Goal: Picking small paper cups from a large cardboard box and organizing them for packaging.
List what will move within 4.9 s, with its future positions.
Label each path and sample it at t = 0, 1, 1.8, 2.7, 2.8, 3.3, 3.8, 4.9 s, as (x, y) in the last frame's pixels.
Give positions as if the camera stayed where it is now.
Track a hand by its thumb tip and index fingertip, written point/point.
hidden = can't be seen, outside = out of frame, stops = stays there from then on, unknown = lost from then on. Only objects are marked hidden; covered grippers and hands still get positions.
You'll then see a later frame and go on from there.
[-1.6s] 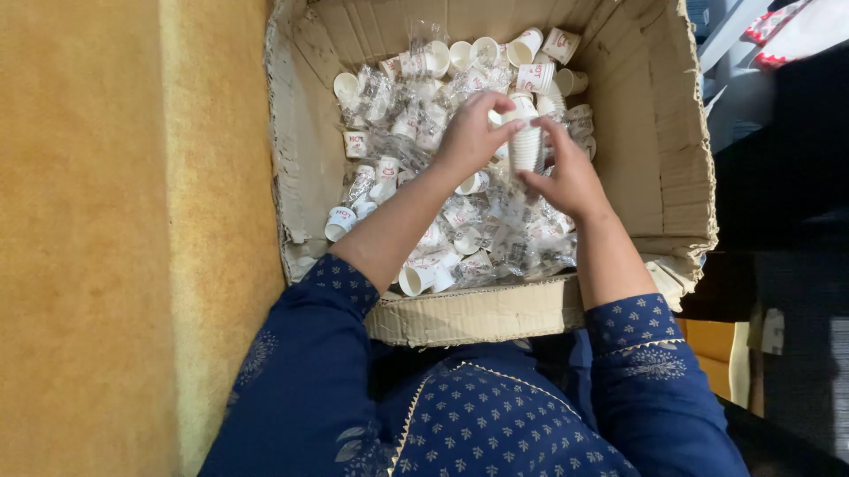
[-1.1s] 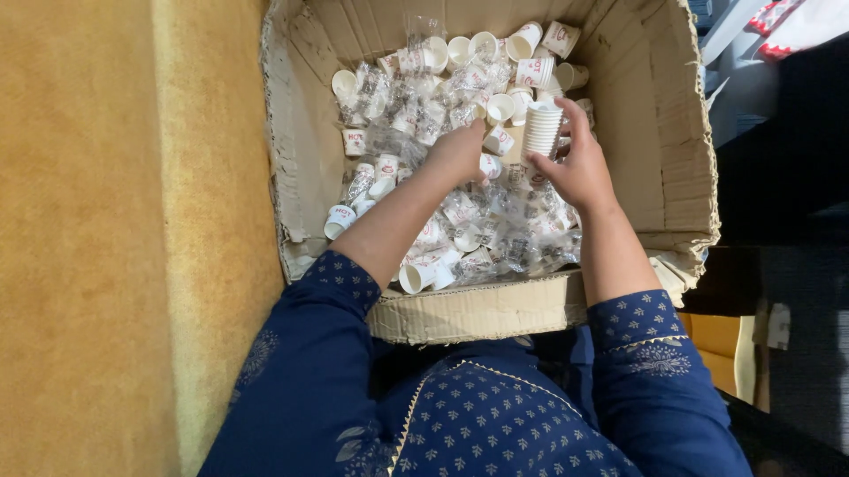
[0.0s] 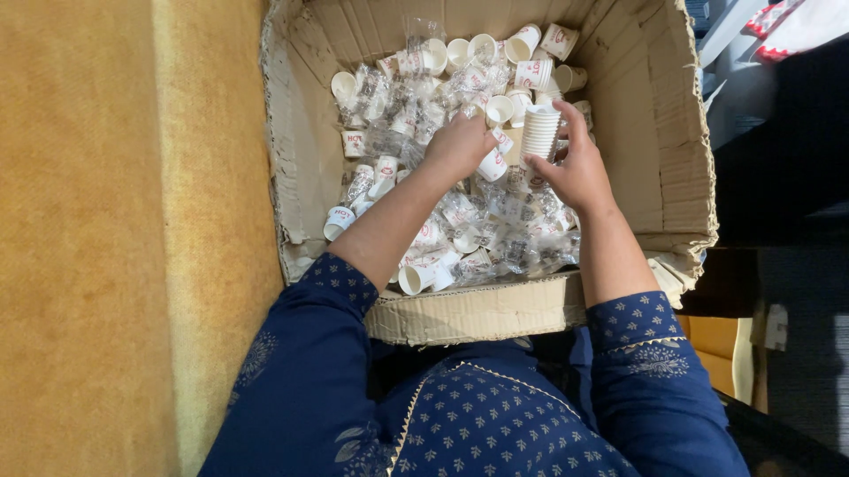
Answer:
tall stack of white paper cups: (539, 134) (537, 141) (543, 138) (515, 144) (517, 141) (535, 142) (518, 158) (536, 140)
white paper cup with red print: hidden hidden (471, 114) (507, 111) (509, 109) hidden hidden hidden
white paper cup with red print: hidden hidden hidden hidden hidden (478, 153) (513, 132) hidden
left hand: (491, 136)/(478, 129) (484, 101)/(472, 95) (463, 130)/(469, 118) (510, 111)/(504, 113) (514, 118)/(510, 120) (478, 148)/(481, 147) (517, 128)/(521, 135) (359, 110)/(356, 100)
right hand: (528, 163)/(558, 102) (528, 168)/(552, 103) (535, 165)/(559, 103) (518, 185)/(528, 115) (519, 180)/(541, 107) (527, 174)/(546, 106) (521, 195)/(527, 123) (526, 172)/(557, 102)

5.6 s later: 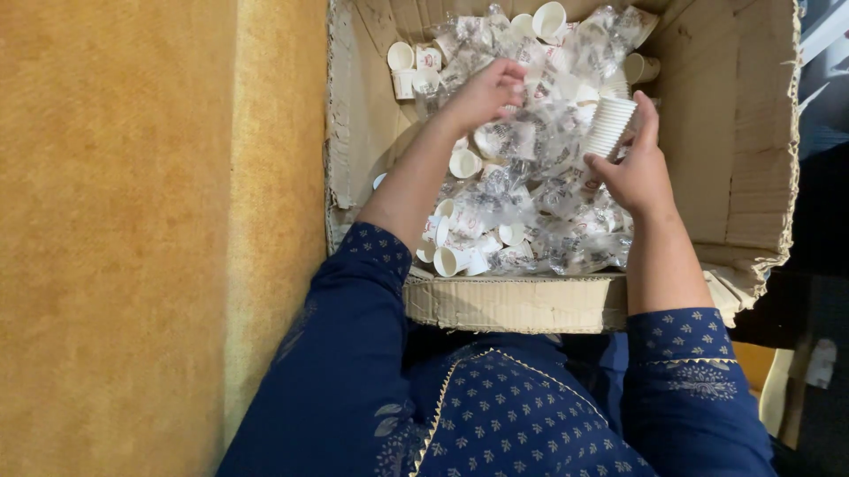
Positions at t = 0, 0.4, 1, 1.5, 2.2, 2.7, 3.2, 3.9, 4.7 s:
tall stack of white paper cups: (609, 129) (627, 120) (625, 115) (577, 156) (593, 136) (568, 151) (578, 139) (689, 100) (645, 111)
clear printed plastic sleeve: hidden hidden hidden hidden hidden hidden (542, 134) (579, 132) (584, 136)
left hand: (513, 92)/(519, 74) (494, 117)/(488, 94) (506, 111)/(504, 110) (522, 69)/(518, 70) (498, 134)/(511, 115) (524, 84)/(518, 82) (537, 124)/(536, 114) (557, 127)/(563, 110) (590, 166)/(601, 112)
right hand: (589, 158)/(644, 93) (603, 150)/(670, 87) (601, 147)/(671, 80) (571, 191)/(594, 118) (578, 175)/(622, 97) (564, 194)/(585, 111) (568, 178)/(599, 99) (632, 134)/(764, 110) (600, 145)/(716, 102)

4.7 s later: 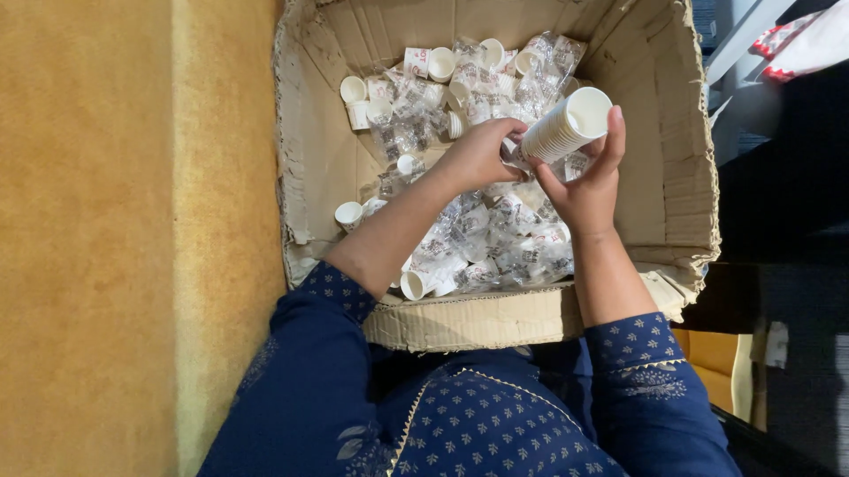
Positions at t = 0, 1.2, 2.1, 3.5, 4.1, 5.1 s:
tall stack of white paper cups: (564, 127) (571, 127) (543, 146) (550, 146) (519, 185) (529, 221)
clear printed plastic sleeve: (517, 154) (526, 147) (543, 153) (554, 142) (519, 182) (529, 218)
left hand: (527, 181)/(529, 130) (539, 172)/(540, 93) (540, 173)/(550, 99) (547, 166)/(542, 101) (530, 140)/(518, 137) (551, 173)/(536, 176)
right hand: (532, 161)/(620, 114) (563, 149)/(625, 117) (550, 154)/(566, 133) (579, 155)/(584, 151) (525, 171)/(537, 143) (567, 161)/(570, 147)

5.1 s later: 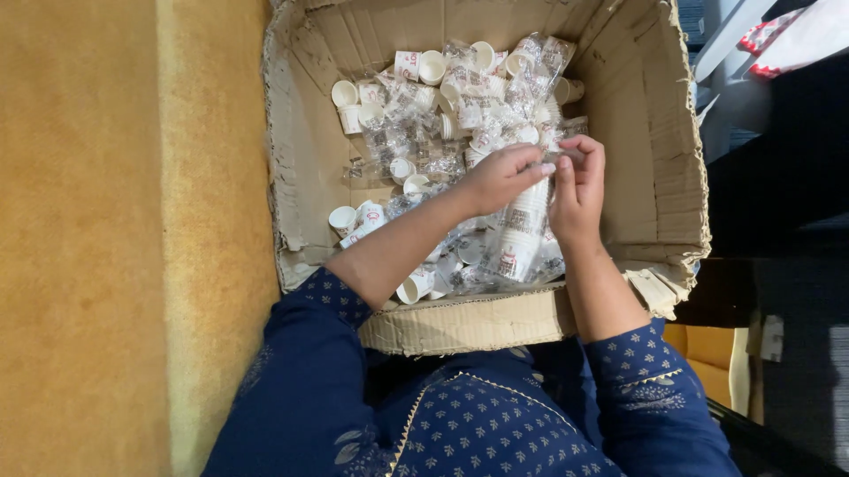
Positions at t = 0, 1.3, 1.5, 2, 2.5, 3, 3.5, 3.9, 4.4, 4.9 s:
tall stack of white paper cups: (525, 219) (638, 231) (771, 237) (703, 114) (703, 113) hidden hidden hidden hidden hidden
clear printed plastic sleeve: (525, 216) (638, 231) (771, 237) (703, 114) (703, 113) hidden hidden hidden hidden hidden
left hand: (546, 170)/(532, 173) (635, 264)/(636, 190) (649, 243)/(642, 154) (498, 95)/(499, 67) (537, 120)/(503, 89) (396, 200)/(382, 175) (438, 227)/(435, 195) (436, 189)/(435, 181) (445, 198)/(446, 188) (458, 197)/(461, 192)
right hand: (563, 159)/(566, 145) (593, 277)/(646, 220) (690, 238)/(774, 211) (702, 161)/(716, 122) (685, 173)/(735, 143) (821, 317)/outside (530, 130)/(539, 105) (499, 182)/(498, 174) (501, 202)/(485, 180) (546, 121)/(580, 106)

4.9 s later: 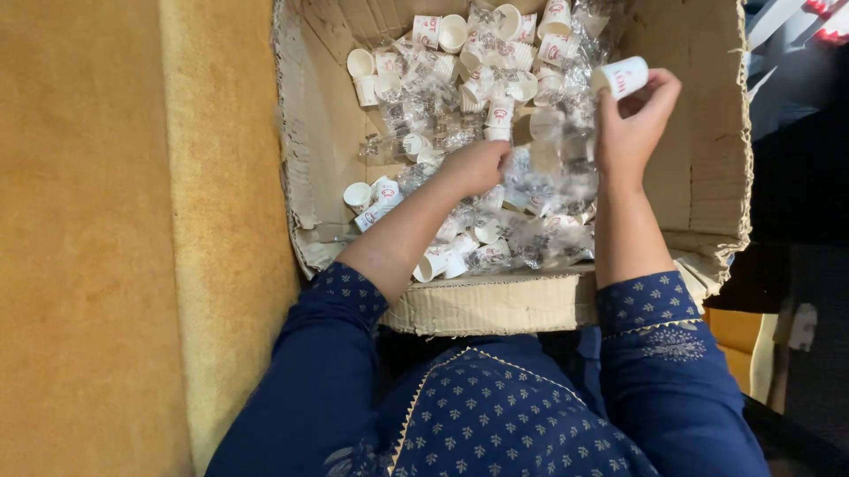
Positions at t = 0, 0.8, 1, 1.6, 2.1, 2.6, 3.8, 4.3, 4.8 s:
short stack of white paper cups: (621, 77) (611, 81) (610, 81) (579, 131) (549, 135) (589, 112) (602, 121) (554, 126) (516, 123)
left hand: (498, 170)/(502, 165) (513, 192)/(512, 184) (507, 192)/(509, 187) (520, 116)/(515, 110) (544, 129)/(534, 119) (517, 190)/(531, 179) (555, 165)/(561, 128) (552, 146)/(573, 96) (526, 141)/(518, 112)
right hand: (602, 90)/(642, 73) (595, 96)/(637, 73) (594, 97)/(634, 74) (580, 120)/(596, 99) (567, 121)/(553, 115) (617, 100)/(600, 106) (609, 108)/(591, 106) (584, 105)/(574, 94) (556, 159)/(548, 122)

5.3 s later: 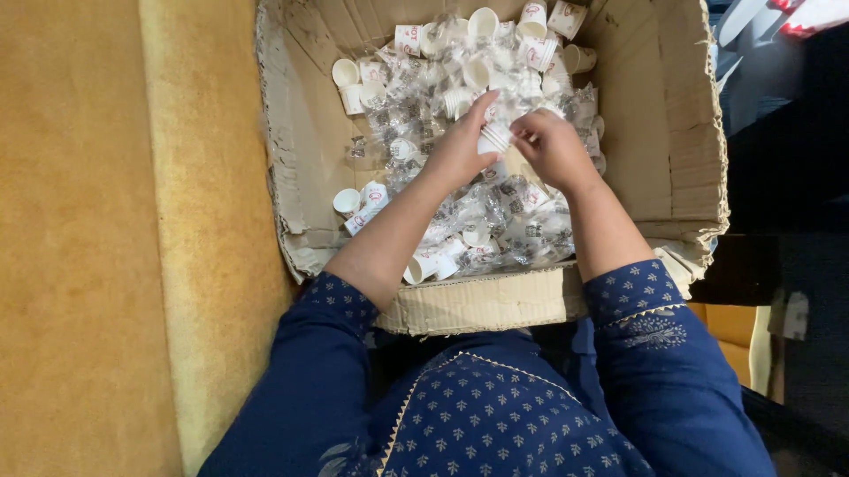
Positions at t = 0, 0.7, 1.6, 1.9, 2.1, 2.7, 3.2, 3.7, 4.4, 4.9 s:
short stack of white paper cups: (494, 136) (499, 144) (495, 157) (508, 157) (508, 155) (508, 156) (511, 145) stops
left hand: (497, 159)/(490, 90) (504, 161)/(507, 124) (492, 173)/(500, 133) (500, 179)/(520, 132) (506, 177)/(511, 138) (508, 176)/(512, 134) (517, 166)/(512, 98) (515, 162)/(518, 122) stops
right hand: (515, 141)/(518, 131) (533, 192)/(529, 188) (555, 129)/(557, 120) (555, 117)/(553, 111) (578, 158)/(596, 147) (541, 172)/(533, 150) (542, 122)/(549, 98) (581, 102)/(585, 87) (546, 148)/(540, 141) (557, 141)/(548, 136)

